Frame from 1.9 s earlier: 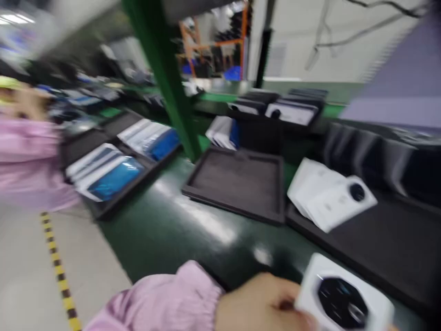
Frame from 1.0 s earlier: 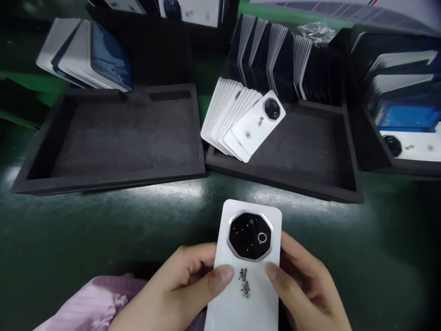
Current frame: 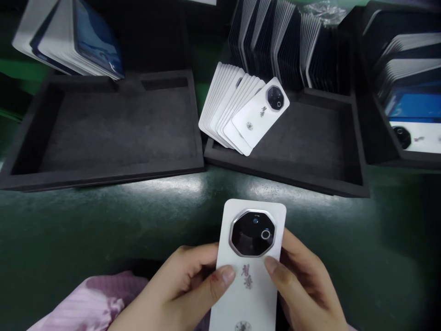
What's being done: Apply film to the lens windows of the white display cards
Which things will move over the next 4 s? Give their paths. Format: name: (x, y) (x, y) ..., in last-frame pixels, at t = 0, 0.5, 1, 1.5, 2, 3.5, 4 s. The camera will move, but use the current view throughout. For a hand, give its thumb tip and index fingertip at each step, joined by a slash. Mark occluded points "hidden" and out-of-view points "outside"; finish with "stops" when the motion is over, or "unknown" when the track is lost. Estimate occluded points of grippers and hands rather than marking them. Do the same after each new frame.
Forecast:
white display card with black lens window: (248, 278) (248, 279) (251, 283) (253, 282) (255, 282) (262, 280) (260, 279)
left hand: (253, 269)/(262, 268) (244, 265)/(250, 263) (244, 263)/(267, 262) (247, 268)/(271, 260) (240, 270)/(262, 257) (255, 269)/(277, 279) (251, 270)/(278, 270)
right hand: (265, 248)/(260, 222) (265, 249)/(257, 225) (282, 268)/(275, 236) (275, 257)/(268, 235) unknown

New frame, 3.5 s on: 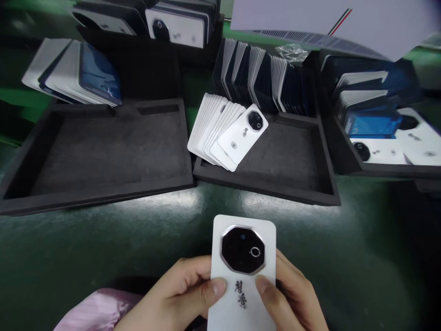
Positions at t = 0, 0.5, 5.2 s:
left hand: (237, 279)/(258, 288) (231, 278)/(257, 278) unknown
right hand: (263, 276)/(238, 259) (261, 277)/(252, 248) unknown

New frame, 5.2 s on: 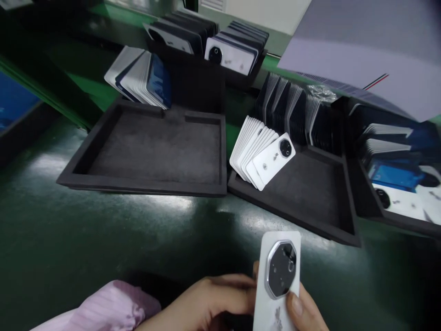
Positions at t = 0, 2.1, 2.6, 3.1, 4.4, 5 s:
white display card with black lens window: hidden outside outside (245, 283) (255, 287) (259, 293)
clear lens film: hidden hidden hidden hidden (259, 240) (303, 284)

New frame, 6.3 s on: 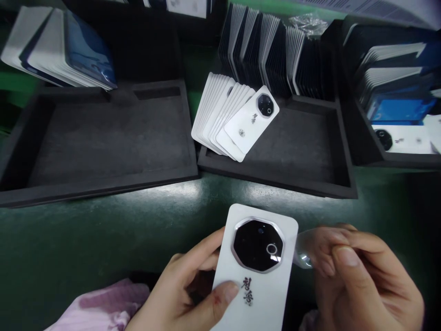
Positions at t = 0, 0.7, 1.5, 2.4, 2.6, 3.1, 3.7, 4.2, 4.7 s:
white display card with black lens window: (253, 280) (241, 275) (244, 279) (234, 263) (232, 246) (290, 128) (267, 109) (251, 97) hidden
clear lens film: (308, 249) (252, 244) (254, 245) (239, 221) hidden hidden hidden hidden hidden
stack of white display cards: (233, 118) (233, 118) (233, 118) (233, 118) (233, 118) (233, 118) (247, 126) (234, 107) (234, 103)
left hand: (240, 280)/(242, 228) (234, 274)/(243, 225) (239, 275)/(245, 223) (225, 253)/(226, 216) (225, 269)/(226, 225) (192, 128)/(193, 110) (266, 118)/(261, 97) (247, 113)/(242, 98) (244, 116)/(239, 91)
right hand: (325, 243)/(333, 245) (273, 245)/(272, 250) (274, 245)/(273, 249) (256, 236)/(251, 234) (225, 265)/(239, 199) (286, 106)/(285, 103) (256, 121)/(260, 113) (234, 111)/(233, 107) (237, 104)/(236, 101)

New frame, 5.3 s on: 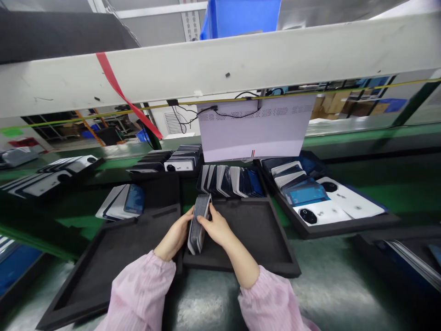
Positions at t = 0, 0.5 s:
left hand: (202, 212)/(204, 207) (190, 215)/(196, 216)
right hand: (198, 215)/(203, 207) (186, 240)/(196, 213)

